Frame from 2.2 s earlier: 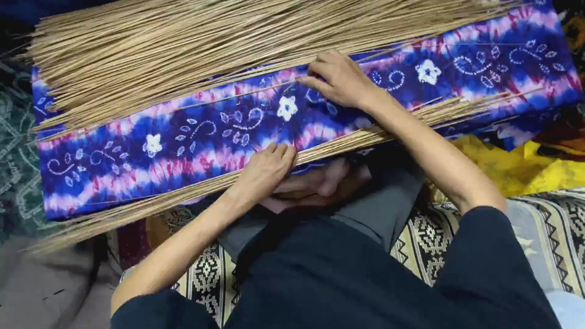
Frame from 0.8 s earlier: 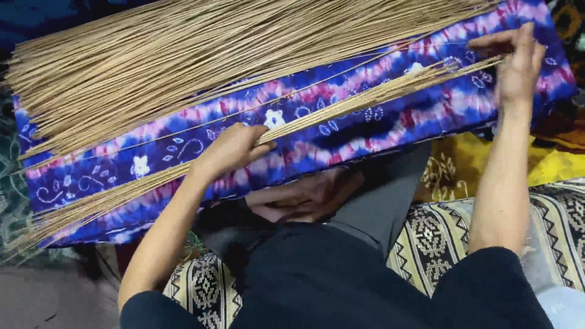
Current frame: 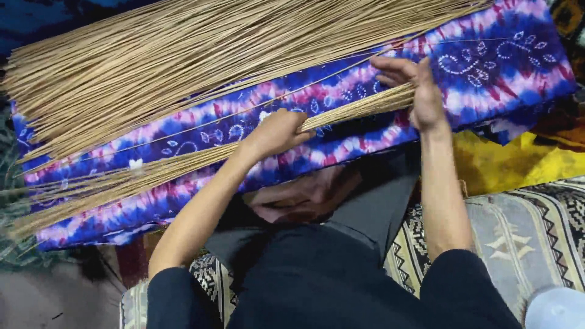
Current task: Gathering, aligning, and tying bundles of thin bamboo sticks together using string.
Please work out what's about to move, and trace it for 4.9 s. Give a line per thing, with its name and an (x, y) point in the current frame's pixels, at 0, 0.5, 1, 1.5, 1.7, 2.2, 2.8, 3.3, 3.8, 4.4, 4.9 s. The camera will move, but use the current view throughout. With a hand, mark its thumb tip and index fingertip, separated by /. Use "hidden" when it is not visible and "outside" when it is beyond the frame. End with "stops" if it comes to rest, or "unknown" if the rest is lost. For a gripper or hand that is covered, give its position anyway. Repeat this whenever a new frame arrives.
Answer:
small bundle of thin bamboo sticks: (224, 152) (210, 156) (247, 148) (290, 130) (254, 134) (232, 139) (228, 140) (228, 141) (227, 141) (223, 145) (218, 150)
left hand: (314, 135)/(295, 137) (336, 129)/(316, 126) (378, 120)/(376, 102) (316, 140)/(293, 133) (299, 137)/(275, 131) (275, 140)/(249, 138) (269, 143)/(248, 141) (268, 144)/(247, 141) (260, 146)/(255, 141) (260, 147)/(255, 141) (267, 146)/(249, 144)
right hand: (428, 61)/(377, 62) (462, 57)/(399, 41) (390, 102)/(389, 89) (455, 51)/(475, 68) (419, 59)/(439, 78) (447, 56)/(443, 52) (389, 72)/(425, 54) (440, 63)/(462, 48) (414, 73)/(419, 76) (413, 72)/(419, 74) (423, 70)/(429, 80)

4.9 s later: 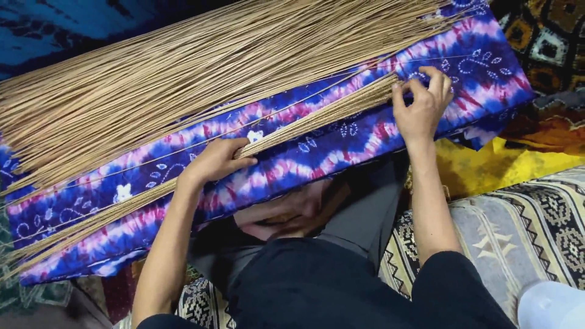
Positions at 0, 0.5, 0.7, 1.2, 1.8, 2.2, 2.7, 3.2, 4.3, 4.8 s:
small bundle of thin bamboo sticks: (208, 168) (206, 170) (207, 169) (220, 167) (197, 182) (188, 180) (182, 182) (218, 157) (217, 154) (210, 161)
left hand: (257, 162)/(239, 161) (256, 161)/(236, 161) (259, 158)/(235, 161) (266, 164)/(237, 165) (257, 169)/(248, 168) (267, 156)/(249, 158) (278, 153)/(261, 150) (295, 130)/(294, 126) (293, 138)/(285, 140) (296, 139)/(287, 140)
right hand: (397, 84)/(403, 93) (396, 81)/(400, 79) (431, 57)/(424, 53) (448, 60)/(397, 39) (405, 97)/(415, 53) (441, 67)/(391, 39) (393, 77)/(347, 53) (354, 118)/(355, 113) (462, 37)/(393, 23) (432, 39)/(391, 17)

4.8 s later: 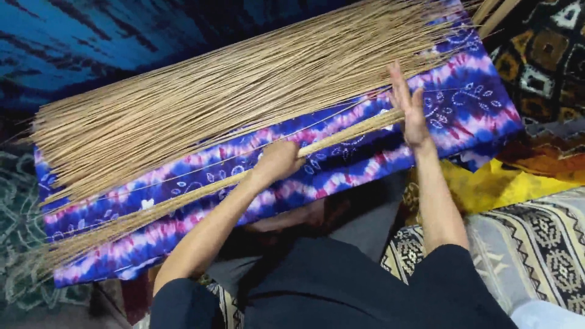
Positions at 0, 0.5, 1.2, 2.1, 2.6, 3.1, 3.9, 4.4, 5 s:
small bundle of thin bamboo sticks: (227, 182) (241, 186) (268, 176) (279, 165) (279, 162) (249, 188) (235, 184) (227, 182) (228, 181)
left hand: (303, 162)/(294, 161) (316, 168)/(306, 159) (244, 187)/(238, 186) (127, 200)/(126, 220) (159, 191)/(111, 155) (283, 184)/(272, 179) (287, 175)/(282, 155) (283, 156)/(289, 163) (283, 155)/(283, 161)
right hand: (423, 88)/(390, 62) (352, 154)/(350, 144) (341, 161)/(346, 157) (344, 142)/(348, 150) (339, 144)/(342, 153) (312, 160)/(310, 157) (389, 129)/(382, 112) (403, 98)/(391, 97) (389, 118)/(392, 96)

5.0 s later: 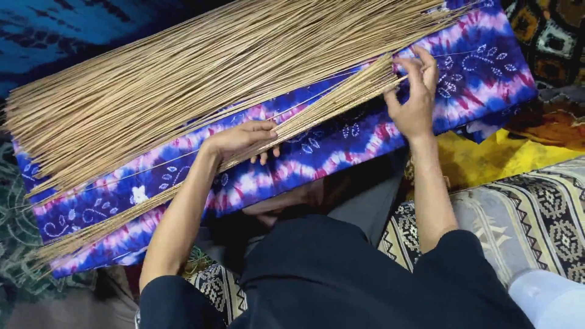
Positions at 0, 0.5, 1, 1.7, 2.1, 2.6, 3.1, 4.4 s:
small bundle of thin bamboo sticks: (219, 166) (217, 168) (216, 171) (213, 172) (213, 171) (214, 175) (215, 177) (208, 182)
left hand: (276, 135)/(277, 142) (279, 143)/(287, 139) (281, 145)/(288, 142) (275, 145)/(287, 138) (275, 138)/(275, 143) (283, 146)/(287, 151) (286, 145)/(289, 152) (287, 149)/(289, 145)
right hand: (391, 88)/(394, 62) (347, 101)/(353, 100) (329, 114)/(341, 105) (398, 75)/(403, 78) (366, 85)/(377, 76) (378, 109)/(391, 102) (378, 111)/(385, 105) (340, 117)/(348, 112)

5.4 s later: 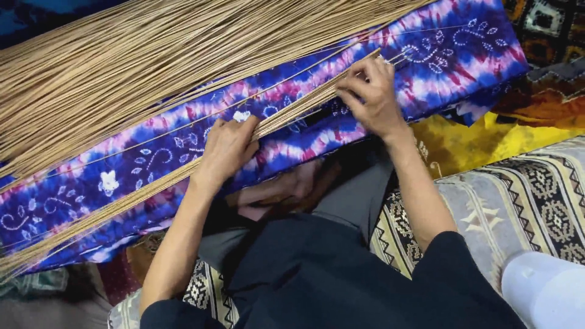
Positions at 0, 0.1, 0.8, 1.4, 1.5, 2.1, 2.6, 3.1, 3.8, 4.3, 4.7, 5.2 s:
small bundle of thin bamboo sticks: (187, 170) (185, 170) (185, 169) (196, 165) (196, 165) (195, 168) (194, 169) (194, 170) (194, 170) (196, 169) (202, 168) (195, 169)
left hand: (250, 136)/(251, 133) (246, 139)/(245, 135) (250, 144)/(245, 137) (253, 142)/(250, 136) (255, 141)/(251, 136) (261, 139)/(258, 132) (259, 141)/(258, 132) (262, 147)/(257, 137) (260, 149)/(255, 138) (257, 144)/(252, 142) (270, 146)/(263, 139) (268, 147)/(249, 151)
right hand: (337, 89)/(341, 86) (359, 78)/(363, 73) (427, 43)/(423, 32) (396, 60)/(381, 34) (380, 69)/(389, 34) (354, 82)/(361, 78) (363, 71)/(366, 71) (340, 103)/(343, 100) (333, 100)/(329, 98) (427, 40)/(420, 34) (428, 36)/(386, 11) (416, 49)/(369, 15)

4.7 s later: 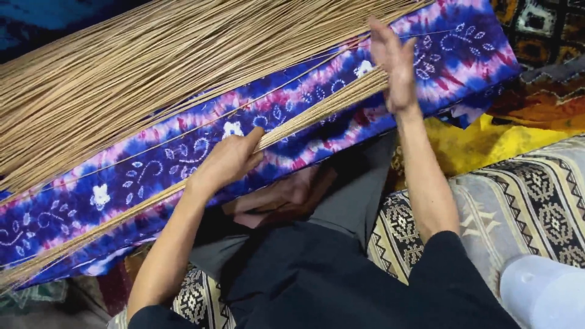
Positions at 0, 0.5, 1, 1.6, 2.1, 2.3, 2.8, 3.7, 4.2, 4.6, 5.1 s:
small bundle of thin bamboo sticks: (192, 181) (184, 182) (172, 186) (188, 177) (186, 167) (185, 171) (174, 183) (185, 170) (184, 175) (191, 171) (159, 198)
left hand: (262, 155)/(254, 149) (261, 156)/(241, 161) (251, 156)/(229, 153) (258, 147)/(251, 141) (271, 138)/(257, 135) (268, 140)/(251, 141) (267, 154)/(243, 155) (261, 146)/(257, 132) (271, 142)/(244, 149) (261, 152)/(250, 157) (275, 154)/(262, 155)
right hand: (412, 44)/(372, 19) (400, 58)/(354, 24) (379, 68)/(353, 27) (334, 117)/(331, 102) (329, 90)/(333, 97) (327, 128)/(329, 79) (450, 57)/(404, 11) (353, 89)/(364, 90) (356, 80)/(352, 93) (428, 48)/(386, 8) (320, 138)/(310, 82)

